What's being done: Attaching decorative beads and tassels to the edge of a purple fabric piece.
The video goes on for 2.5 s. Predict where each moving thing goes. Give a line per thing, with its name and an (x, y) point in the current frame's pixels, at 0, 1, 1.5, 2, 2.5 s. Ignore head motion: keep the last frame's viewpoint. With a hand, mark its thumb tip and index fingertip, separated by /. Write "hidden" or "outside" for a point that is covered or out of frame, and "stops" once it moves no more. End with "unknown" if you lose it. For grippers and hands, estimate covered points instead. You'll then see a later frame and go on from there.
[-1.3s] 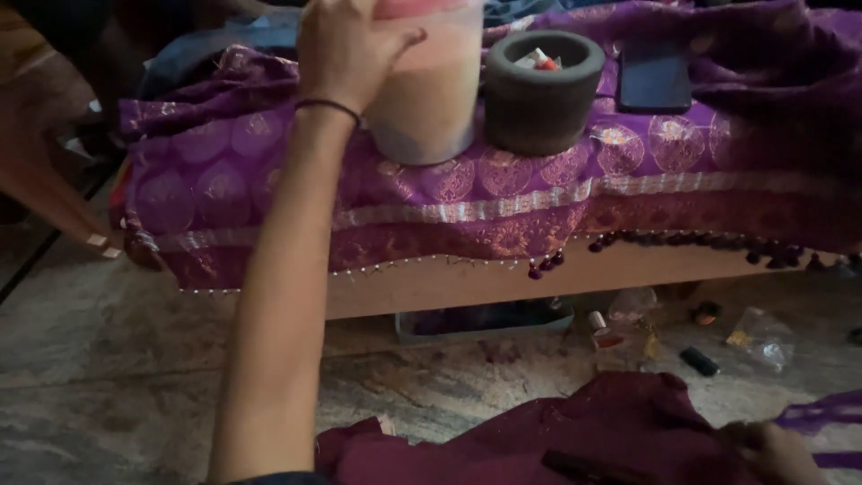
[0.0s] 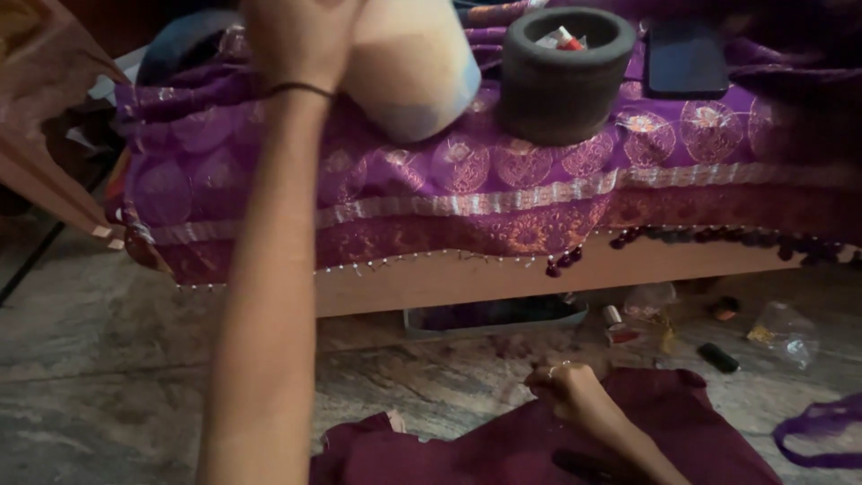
plastic jar with pink lid: (408, 65) (437, 99) stops
dark purple thread tassel: hidden (518, 351) (516, 340) (518, 322) (510, 334)
left hand: outside (483, 267)/(488, 265) (489, 269)/(497, 269) (492, 283)/(497, 280) (494, 286)/(499, 286)
right hand: (538, 389)/(528, 382) (512, 312)/(511, 310) (512, 307)/(511, 304) (511, 286)/(509, 275) (513, 285)/(512, 280)

